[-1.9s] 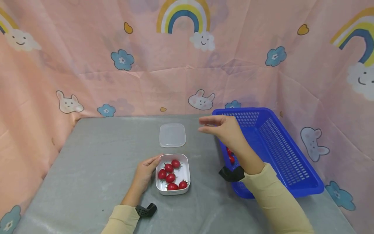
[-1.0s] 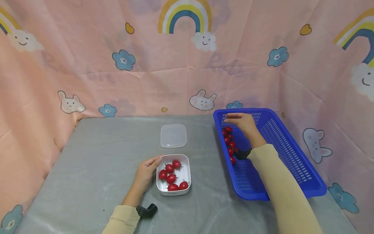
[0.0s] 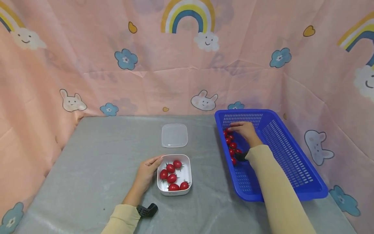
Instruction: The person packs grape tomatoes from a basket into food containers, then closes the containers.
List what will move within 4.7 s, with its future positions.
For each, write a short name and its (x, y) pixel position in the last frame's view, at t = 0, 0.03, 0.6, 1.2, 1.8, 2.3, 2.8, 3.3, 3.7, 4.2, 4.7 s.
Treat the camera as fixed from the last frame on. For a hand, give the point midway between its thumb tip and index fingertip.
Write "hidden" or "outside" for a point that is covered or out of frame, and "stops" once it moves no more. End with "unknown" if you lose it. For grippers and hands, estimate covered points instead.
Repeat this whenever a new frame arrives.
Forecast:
red grape tomato: (229, 131) (229, 131) (229, 131) (229, 130) (230, 118) (225, 116) (211, 123) (195, 137) (191, 145) (184, 157) (173, 170)
right hand: (234, 127) (234, 127) (233, 129) (234, 129) (235, 116) (231, 114) (217, 121) (201, 135) (195, 144) (188, 154) (176, 168)

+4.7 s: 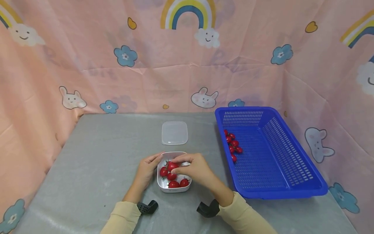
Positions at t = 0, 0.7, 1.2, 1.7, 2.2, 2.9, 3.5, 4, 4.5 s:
red grape tomato: (174, 168) (168, 174) (167, 177) stops
right hand: (176, 165) (171, 173) (171, 176) (171, 177) (182, 158) (211, 135) (229, 121) (236, 120) (238, 126)

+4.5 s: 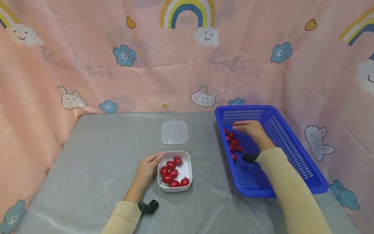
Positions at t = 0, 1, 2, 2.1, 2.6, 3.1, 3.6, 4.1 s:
red grape tomato: (232, 135) (232, 134) (223, 119) (219, 120) (202, 131) (187, 141) (180, 152) (172, 161)
right hand: (238, 125) (235, 133) (227, 117) (224, 118) (205, 129) (191, 139) (183, 150) (173, 161)

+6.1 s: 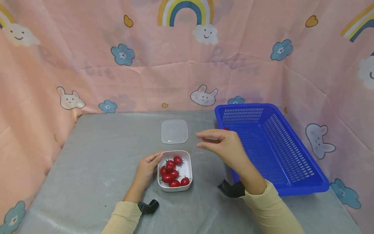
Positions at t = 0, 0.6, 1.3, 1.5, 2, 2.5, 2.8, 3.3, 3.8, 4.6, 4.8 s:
red grape tomato: (226, 129) (226, 129) (226, 129) (226, 129) (227, 130) (227, 129) (227, 119) (218, 113) (196, 124) (172, 149) (171, 153)
right hand: (202, 139) (230, 113) (233, 121) (233, 124) (231, 129) (229, 127) (232, 116) (224, 109) (202, 120) (176, 146) (175, 149)

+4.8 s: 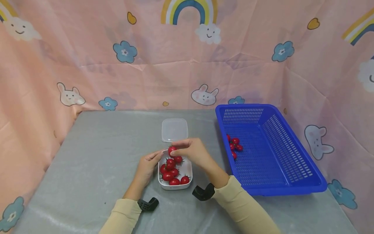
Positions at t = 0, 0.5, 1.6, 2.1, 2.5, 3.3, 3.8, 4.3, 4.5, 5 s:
red grape tomato: (172, 151) (169, 158) (165, 159) stops
right hand: (176, 148) (173, 155) (180, 150) (206, 127) (231, 114) (240, 127) (239, 133) (238, 138) (237, 139) (240, 132)

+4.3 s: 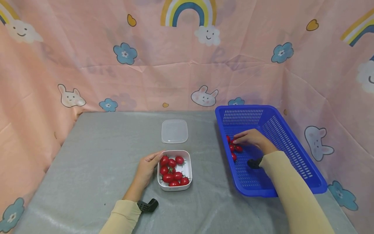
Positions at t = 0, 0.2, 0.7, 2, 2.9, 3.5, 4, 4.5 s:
red grape tomato: (235, 141) (234, 142) (236, 135) (207, 131) (182, 153) (174, 163) (170, 167) (170, 168)
right hand: (238, 139) (237, 140) (240, 133) (212, 128) (186, 150) (177, 160) (173, 165) (173, 166)

